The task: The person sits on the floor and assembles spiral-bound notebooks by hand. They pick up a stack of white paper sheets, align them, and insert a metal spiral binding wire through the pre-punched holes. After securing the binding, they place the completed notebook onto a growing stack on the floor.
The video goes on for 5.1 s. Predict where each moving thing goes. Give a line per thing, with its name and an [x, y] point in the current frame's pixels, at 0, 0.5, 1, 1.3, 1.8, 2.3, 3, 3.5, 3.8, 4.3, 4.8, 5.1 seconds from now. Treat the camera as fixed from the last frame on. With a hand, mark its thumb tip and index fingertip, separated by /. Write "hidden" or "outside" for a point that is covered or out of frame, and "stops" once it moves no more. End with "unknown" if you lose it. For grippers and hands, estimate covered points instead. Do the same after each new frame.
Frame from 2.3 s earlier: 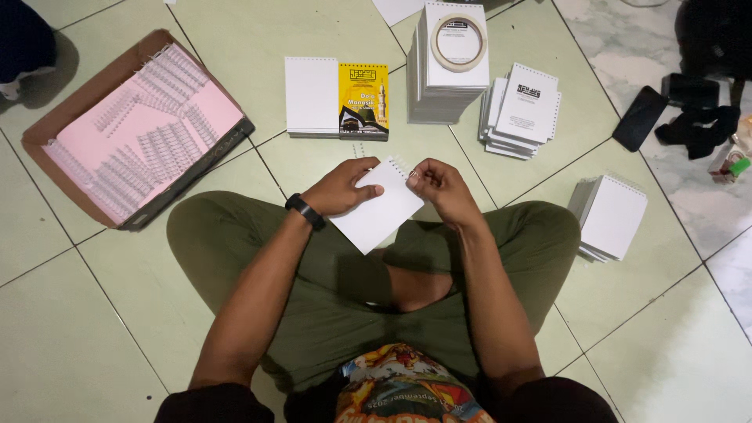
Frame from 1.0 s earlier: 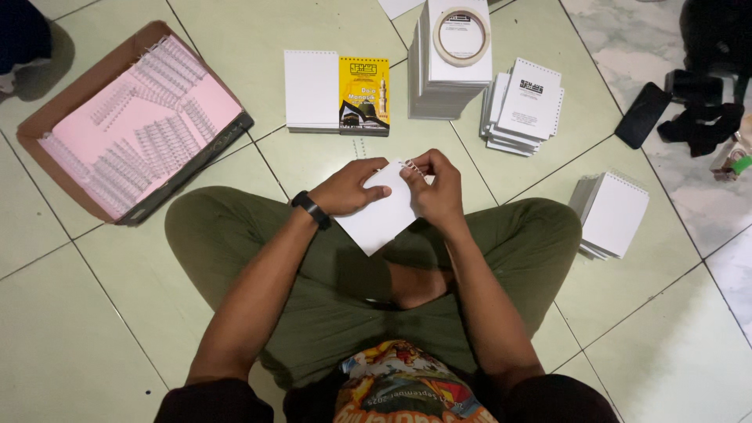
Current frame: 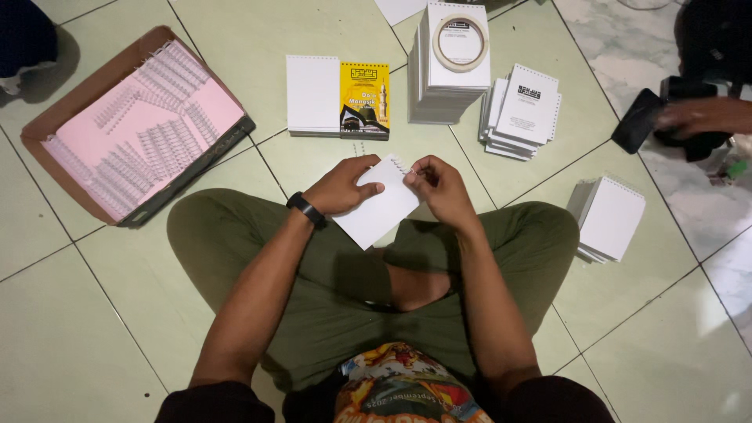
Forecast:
white notebook with punched pages: [376, 204] [377, 206] [377, 201] [376, 201] [379, 210] [378, 193] [399, 187] [425, 211] [434, 182] [415, 149] [469, 156] [653, 190]
metal spiral binding wire: [405, 170] [407, 171] [406, 167] [406, 169] [411, 170] [420, 172] [446, 238] [458, 247] [439, 157] [417, 136] [452, 130] [673, 152]
left hand: [383, 184]/[385, 174] [386, 188]/[391, 176] [381, 182]/[386, 172] [381, 185]/[387, 174] [387, 191]/[393, 177] [380, 178]/[384, 165] [401, 223]/[413, 220] [410, 231]/[426, 222] [420, 179]/[417, 167] [406, 157]/[391, 142] [440, 178]/[433, 163] [449, 175]/[447, 176]
right hand: [405, 179]/[412, 176] [402, 188]/[409, 174] [408, 178]/[406, 175] [406, 182]/[413, 158] [401, 173]/[411, 166] [406, 179]/[414, 177] [470, 201]/[466, 212] [481, 228]/[485, 221] [439, 199]/[450, 177] [431, 161]/[436, 147] [493, 173]/[510, 153] [659, 218]/[677, 210]

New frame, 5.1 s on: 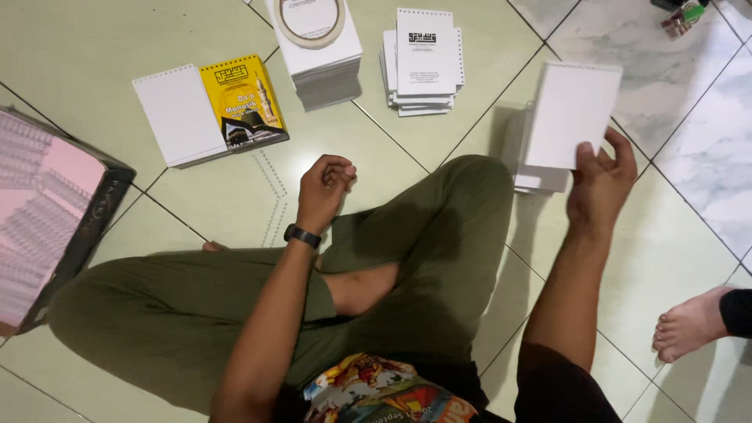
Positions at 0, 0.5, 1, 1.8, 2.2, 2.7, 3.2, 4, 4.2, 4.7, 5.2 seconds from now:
white notebook with punched pages: [572, 115] [546, 138] stops
metal spiral binding wire: [584, 66] [551, 98] stops
stack of white pages with black logo: [425, 52] [425, 52] [424, 52] [328, 158] [312, 144] [318, 150] [315, 148] [285, 157] [160, 138] [139, 140] [115, 144]
left hand: [352, 167]/[350, 168] [359, 174]/[357, 176] [343, 165]/[342, 168] [317, 165]/[307, 148] [299, 159]/[276, 135] [300, 163]/[292, 145] [298, 162]/[296, 151] [278, 166]/[257, 147] [168, 143]/[125, 131] [143, 144]/[127, 138] [117, 150]/[103, 148]
right hand: [583, 145]/[599, 131] [509, 112]/[522, 100] [424, 72]/[454, 60] [336, 176]/[347, 147] [336, 156]/[335, 133] [339, 158]/[333, 151] [338, 158]/[331, 151] [306, 183]/[309, 164] [268, 150]/[286, 127] [255, 124]/[279, 116] [267, 122]/[278, 114]

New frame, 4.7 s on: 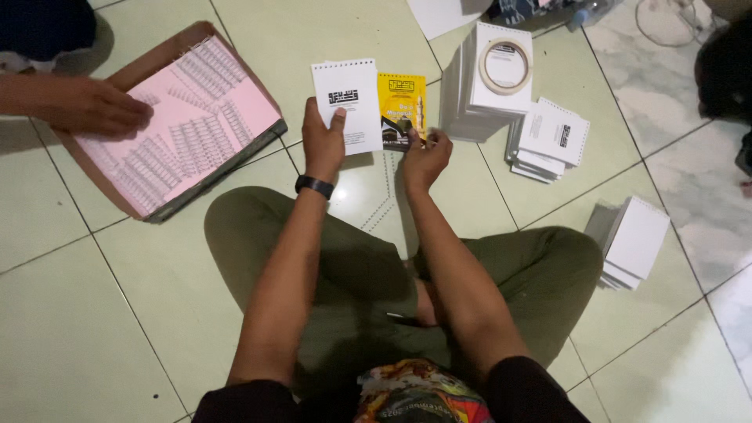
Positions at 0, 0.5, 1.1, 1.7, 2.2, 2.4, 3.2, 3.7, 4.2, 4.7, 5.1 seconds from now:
stack of white pages with black logo: [347, 107] [333, 103] [342, 111] [311, 96] [312, 89] [296, 82] [462, 172] [480, 174] stops
yellow printed cover sheet: [402, 110] [407, 105] [409, 105] [300, 90] [304, 84] [286, 77] [437, 145] hidden hidden hidden hidden
blank white cover sheet: [361, 100] [361, 100] [361, 100] [361, 100] [357, 95] [368, 86] [466, 173] [481, 177] stops
left hand: [344, 112]/[332, 103] [327, 108]/[316, 103] [336, 113]/[327, 107] [301, 96]/[281, 93] [301, 94]/[287, 88] [288, 93]/[264, 87] [454, 165]/[435, 142] [454, 182]/[465, 151] [461, 174]/[453, 141] [463, 173]/[461, 161] [463, 171]/[459, 160]
right hand: [410, 131]/[432, 132] [423, 133]/[435, 131] [429, 127]/[420, 137] [376, 87]/[386, 75] [362, 79]/[368, 59] [390, 72]/[393, 75] [478, 159]/[513, 138] [474, 183]/[490, 171] [475, 186]/[488, 172] [478, 185]/[535, 163] [479, 187]/[485, 172]

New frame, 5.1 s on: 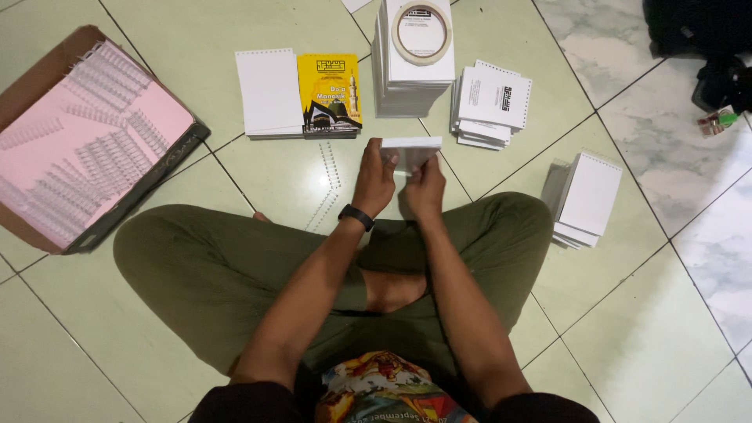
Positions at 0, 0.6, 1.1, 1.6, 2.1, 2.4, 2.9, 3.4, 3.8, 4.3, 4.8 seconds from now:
stack of white pages with black logo: [410, 153] [395, 160] [371, 165] [258, 129] [352, 203] [371, 265] [381, 281] [375, 293] [374, 296] [375, 299] [379, 304]
blank white cover sheet: [410, 157] [395, 161] [371, 164] [259, 129] [352, 203] [371, 264] [381, 280] [375, 291] [374, 295] [376, 298] [379, 303]
metal spiral binding wire: [330, 165] [330, 165] [326, 159] [323, 154] [380, 176] [373, 216] [405, 235] [402, 243] [399, 240] [397, 241] [403, 250]
left hand: [392, 156]/[387, 144] [383, 155]/[377, 140] [361, 164]/[345, 135] [250, 126]/[222, 112] [341, 196]/[320, 166] [367, 251]/[362, 228] [373, 269]/[372, 249] [367, 283]/[367, 271] [368, 288]/[373, 265] [367, 288]/[373, 265] [373, 297]/[374, 262]
right hand: [418, 168]/[421, 152] [403, 179]/[405, 179] [375, 186]/[381, 186] [321, 164]/[330, 150] [392, 172]/[393, 140] [377, 229]/[373, 201] [387, 244]/[390, 227] [383, 266]/[387, 236] [386, 245]/[387, 237] [387, 251]/[387, 243] [392, 259]/[398, 257]

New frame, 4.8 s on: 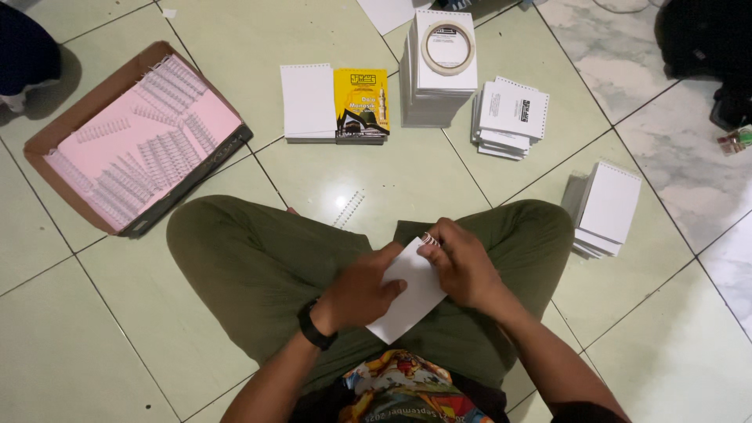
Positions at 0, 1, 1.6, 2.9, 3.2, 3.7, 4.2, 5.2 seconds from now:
left hand: [403, 281]/[404, 252] [389, 280]/[393, 262] [389, 269]/[395, 257] [395, 272]/[401, 258] [400, 275]/[402, 255] [401, 273]/[403, 260] [403, 277]/[405, 261] [407, 283]/[416, 260]
right hand: [421, 247]/[427, 247] [431, 259]/[437, 254] [429, 256]/[428, 250] [436, 262]/[443, 256] [432, 263]/[437, 247] [432, 259]/[436, 247] [422, 256]/[426, 235] [416, 247]/[422, 240]

